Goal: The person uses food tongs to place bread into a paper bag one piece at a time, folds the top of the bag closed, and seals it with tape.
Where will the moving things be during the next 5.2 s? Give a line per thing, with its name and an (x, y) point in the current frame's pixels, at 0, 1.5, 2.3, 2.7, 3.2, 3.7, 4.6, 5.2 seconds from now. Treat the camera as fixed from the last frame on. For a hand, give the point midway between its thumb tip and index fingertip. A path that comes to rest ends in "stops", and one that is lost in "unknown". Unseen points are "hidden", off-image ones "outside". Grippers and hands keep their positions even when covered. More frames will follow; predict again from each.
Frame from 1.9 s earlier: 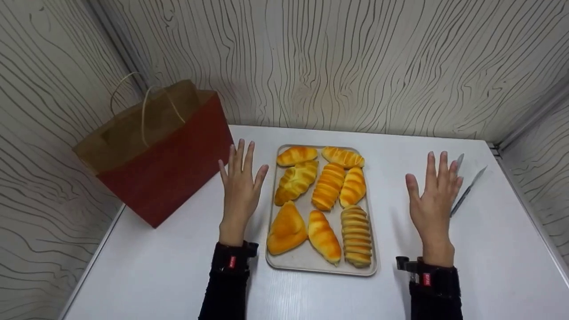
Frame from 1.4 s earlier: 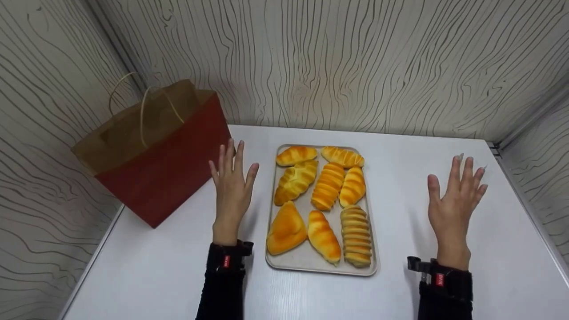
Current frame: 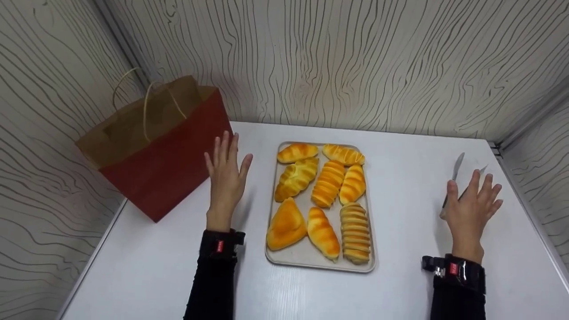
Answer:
red paper bag: (159, 148) (159, 148) (159, 148) (159, 148) (159, 148) (160, 147) (168, 154) (171, 156)
left hand: (252, 153) (203, 132) (75, 137) (60, 141) (76, 137) (81, 138) (121, 147) (129, 143)
right hand: (471, 183) (469, 182) (465, 182) (463, 182) (466, 188) (467, 194) (468, 203) (468, 199)

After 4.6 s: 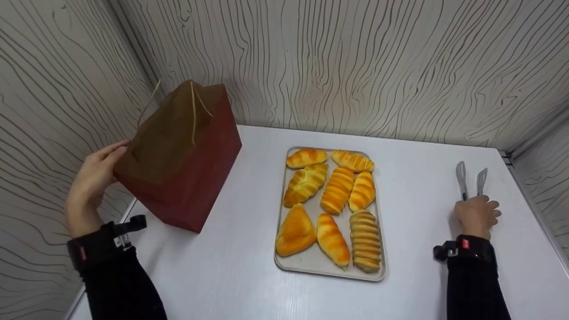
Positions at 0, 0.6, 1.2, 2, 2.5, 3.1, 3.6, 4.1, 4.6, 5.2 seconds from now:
red paper bag: (182, 157) (184, 159) (191, 158) (217, 164) (233, 168) (241, 170) stops
metal food tongs: (472, 196) (471, 196) (469, 196) (466, 195) (462, 186) (443, 173) (416, 170) (403, 171) (402, 173) (400, 175)
left hand: (134, 150) (142, 145) (154, 145) (184, 151) (201, 156) (209, 159) stops
right hand: (480, 213) (479, 209) (475, 209) (470, 210) (465, 197) (446, 182) (421, 177) (406, 179) (403, 182) (401, 183)

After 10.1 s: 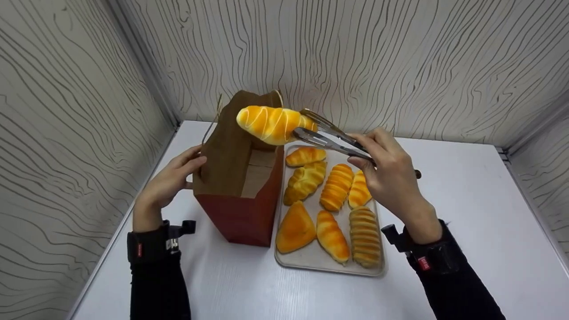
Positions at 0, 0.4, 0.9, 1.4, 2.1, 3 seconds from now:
metal food tongs: (349, 145) (350, 145) (342, 152) (332, 155) (320, 156) (309, 158)
tapered bread roll with thin white lines: (274, 124) (272, 125) (259, 133) (252, 144) (245, 151) (245, 158)
right hand: (353, 155) (353, 153) (355, 153) (346, 157) (328, 157) (314, 158)

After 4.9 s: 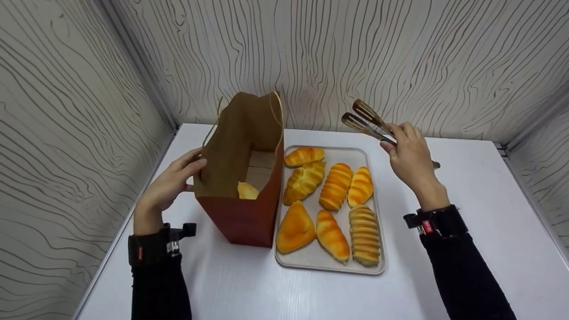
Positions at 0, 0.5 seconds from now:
metal food tongs: (387, 135) (379, 144)
right hand: (390, 142) (381, 150)

